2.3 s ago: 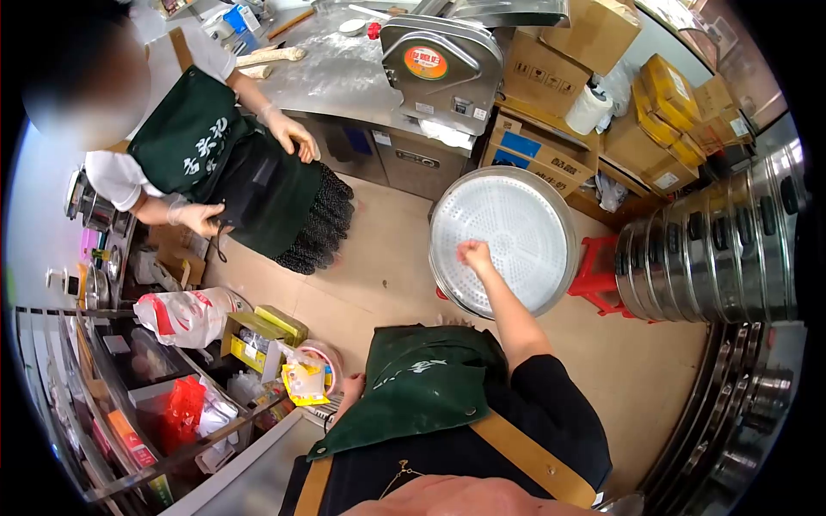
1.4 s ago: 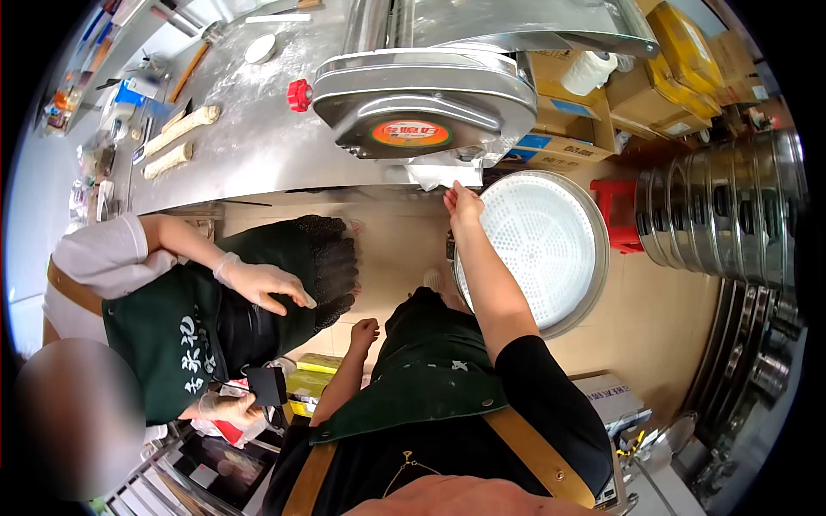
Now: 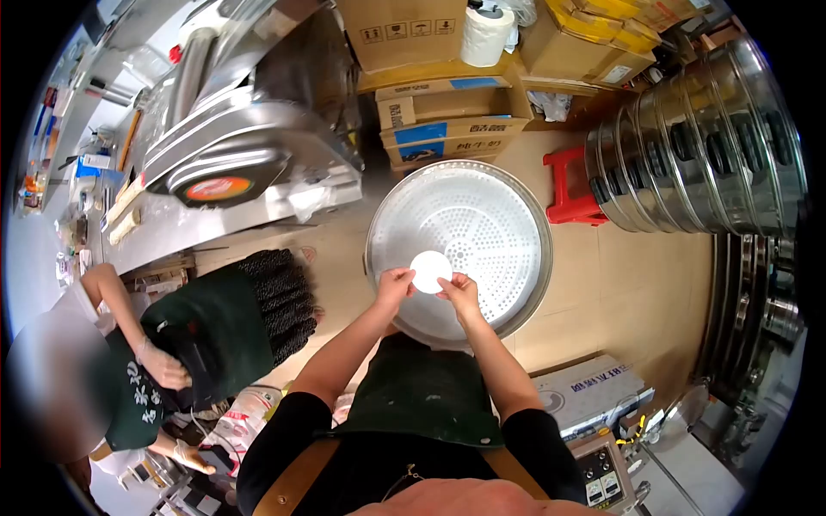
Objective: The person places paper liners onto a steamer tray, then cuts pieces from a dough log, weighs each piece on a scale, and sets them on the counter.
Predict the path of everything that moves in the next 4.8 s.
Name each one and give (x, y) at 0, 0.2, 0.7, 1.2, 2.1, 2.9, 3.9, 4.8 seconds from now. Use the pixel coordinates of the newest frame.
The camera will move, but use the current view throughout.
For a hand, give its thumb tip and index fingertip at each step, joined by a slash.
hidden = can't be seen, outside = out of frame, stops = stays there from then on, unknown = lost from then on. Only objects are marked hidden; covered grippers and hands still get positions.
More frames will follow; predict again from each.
stack of round white paper liners: (430, 271) (447, 250) (467, 202) (472, 200) (491, 213) (516, 246) (519, 268) (512, 284)
left hand: (415, 271)/(416, 273) (435, 249)/(432, 251) (422, 196)/(421, 198) (458, 198)/(459, 201) (476, 213)/(475, 212) (490, 206)/(485, 203) (510, 230)/(506, 227) (510, 257)/(507, 256)
right hand: (439, 280)/(440, 278) (455, 259)/(456, 258) (474, 209)/(474, 209) (479, 208)/(479, 209) (496, 221)/(495, 220) (518, 253)/(518, 251) (519, 276)/(519, 274) (509, 293)/(510, 291)

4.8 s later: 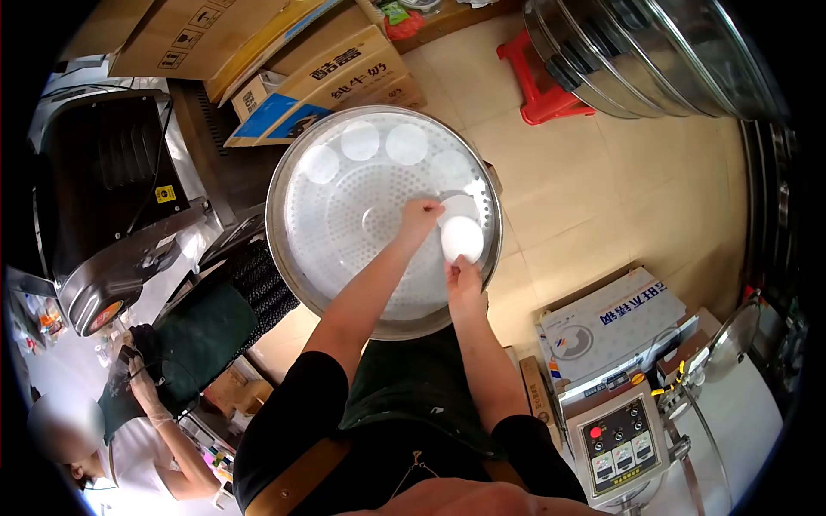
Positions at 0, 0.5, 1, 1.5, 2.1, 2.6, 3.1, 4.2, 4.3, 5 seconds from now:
stack of round white paper liners: (462, 240) (440, 254) (401, 225) (371, 236) (349, 240) (353, 249) (354, 258) (381, 272) (391, 273) (399, 284)
round white paper liner: hidden hidden (354, 209) (303, 202) stops
round white paper liner: hidden hidden hidden hidden (324, 235) (308, 244) stops
left hand: (443, 209)/(441, 208) (436, 207)/(433, 204) (346, 222)/(349, 223) (297, 221)/(304, 223) (320, 250)/(320, 252) (324, 262)/(328, 263) (334, 275)/(335, 277) (367, 297)/(368, 299) (381, 302)/(379, 300) (386, 295)/(389, 295)
right hand: (459, 255)/(463, 248) (438, 270)/(442, 263) (407, 237)/(406, 231) (378, 245)/(379, 239) (355, 248)/(356, 240) (360, 256)/(361, 250) (362, 261)/(362, 256) (390, 276)/(388, 270) (400, 276)/(399, 271) (411, 282)/(409, 278)

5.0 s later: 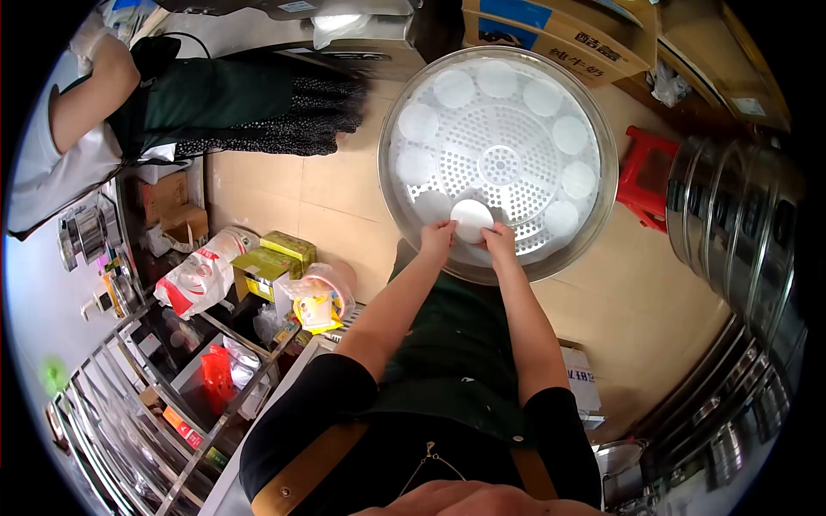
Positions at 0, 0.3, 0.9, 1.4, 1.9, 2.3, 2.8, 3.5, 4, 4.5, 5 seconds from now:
stack of round white paper liners: (471, 221) (482, 230) (494, 236) (555, 239) (531, 221) (529, 175) (533, 162) hidden hidden hidden hidden
round white paper liner: hidden hidden hidden hidden hidden (509, 156) (499, 134) stops
left hand: (456, 221)/(456, 223) (462, 238)/(459, 241) (475, 230)/(472, 226) (505, 241)/(501, 237) (520, 211)/(516, 214) (500, 153)/(497, 153) (474, 136)/(471, 133) (429, 184)/(431, 181) (429, 185)/(433, 183) (435, 200)/(442, 190) (441, 207)/(443, 205)
right hand: (482, 227)/(480, 223) (497, 235)/(497, 230) (506, 239)/(504, 238) (574, 242)/(571, 234) (543, 229)/(541, 222) (537, 183)/(535, 178) (541, 172)/(540, 171) (494, 188)/(497, 186) (493, 228)/(495, 223) (480, 234)/(481, 224) (489, 244)/(486, 239)

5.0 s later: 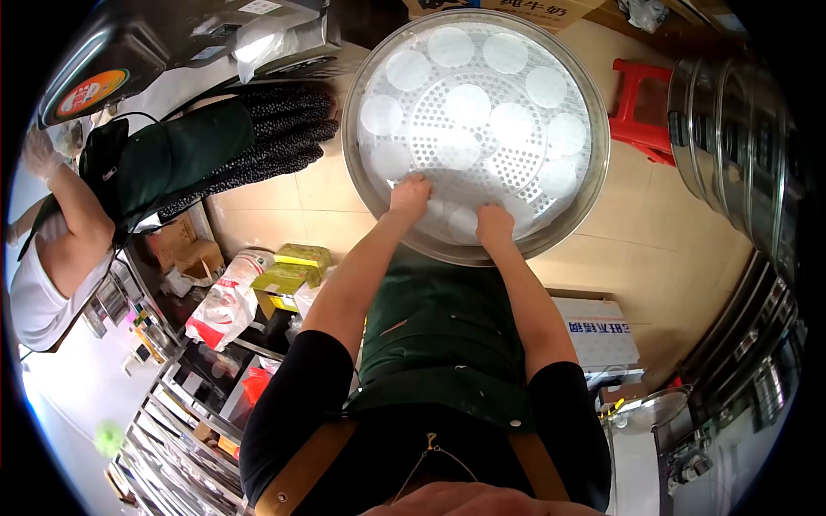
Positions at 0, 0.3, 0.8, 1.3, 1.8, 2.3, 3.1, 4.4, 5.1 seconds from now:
left hand: (426, 196)/(427, 193) (418, 211)/(417, 201) (321, 309)/(319, 304) (277, 344)/(278, 341) (206, 299)/(211, 296) (147, 265)/(151, 262) (105, 194)/(108, 192) (97, 156)/(100, 153) (92, 133)/(94, 129)
right hand: (485, 222)/(481, 217) (512, 211)/(514, 204) (433, 256)/(434, 245) (271, 266)/(268, 255) (232, 217)/(241, 201) (161, 224)/(164, 218) (119, 169)/(121, 166) (105, 85)/(105, 82) (96, 86)/(93, 81)

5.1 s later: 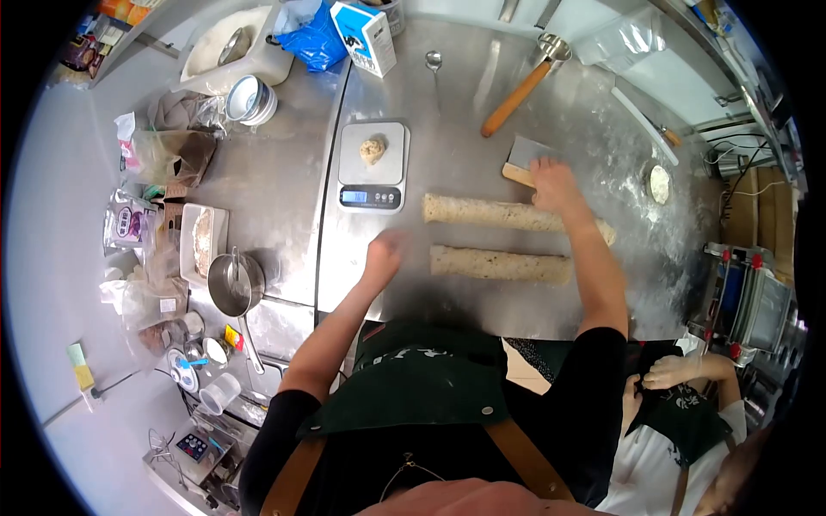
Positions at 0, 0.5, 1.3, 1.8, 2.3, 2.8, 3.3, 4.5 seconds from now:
dough scraper with wooden handle: (527, 163) (561, 163) (582, 203) (569, 207) (500, 279) (467, 293) (456, 287) (434, 255)
wooden rolling pin: (516, 98) (523, 92) (489, 47) (486, 38) stops
left hand: (405, 240)/(404, 233) (503, 127)/(494, 111) (442, 42)/(446, 34) (451, 54)/(458, 40) (389, 241)/(394, 234) (389, 254)/(391, 248) (415, 258)/(423, 243) (422, 257)/(423, 251)
right hand: (542, 192)/(539, 172) (566, 185)/(573, 168) (575, 220)/(586, 212) (565, 225)/(573, 219) (504, 285)/(510, 281) (466, 303)/(481, 294) (446, 298)/(463, 293) (429, 272)/(445, 261)

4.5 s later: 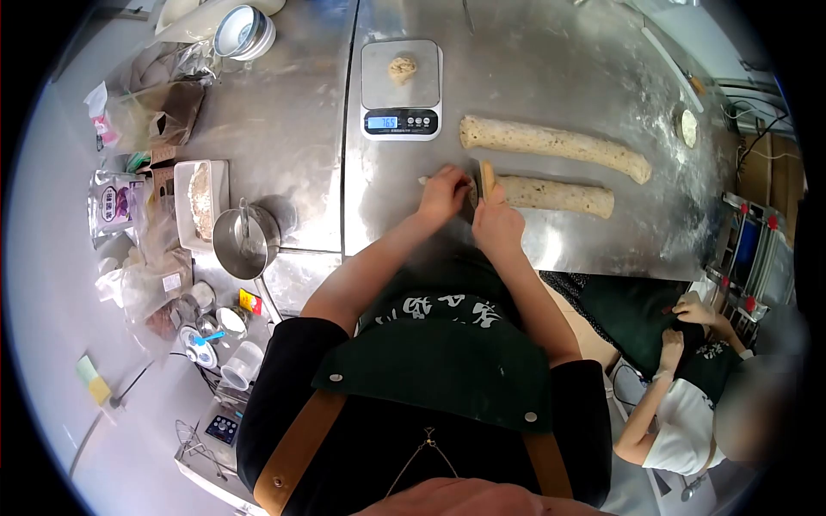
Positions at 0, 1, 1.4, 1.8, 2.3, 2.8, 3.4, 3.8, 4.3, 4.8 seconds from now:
dough scraper with wooden handle: (484, 183) (450, 206) (500, 225) (498, 243) (501, 237) (496, 236) (494, 235) (469, 204) (441, 187) (460, 201)
small slice of speckled dough: (465, 188) (440, 208) (439, 212) stops
small piece of speckled dough: hidden hidden (455, 199) (419, 121) (403, 69) stops
tiny dough scrap: (423, 181) (423, 181) (423, 181) (423, 181) (423, 181) (423, 181) (423, 181) (436, 178) (427, 180) (399, 63)
left hand: (465, 187)/(466, 180) (440, 219)/(438, 203) (453, 211)/(451, 198) (412, 129)/(413, 121) (389, 83)/(402, 68) (345, 122)/(347, 108) (409, 173)/(410, 167) (437, 185)/(436, 178) (432, 191)/(434, 185) (396, 63)/(399, 60)
right hand: (479, 203)/(495, 191) (456, 224)/(464, 211) (503, 246)/(512, 232) (506, 263)/(511, 249) (508, 258)/(516, 243) (506, 256)/(513, 244) (504, 254)/(512, 247) (476, 224)/(487, 215) (457, 207)/(459, 202) (468, 223)/(477, 204)

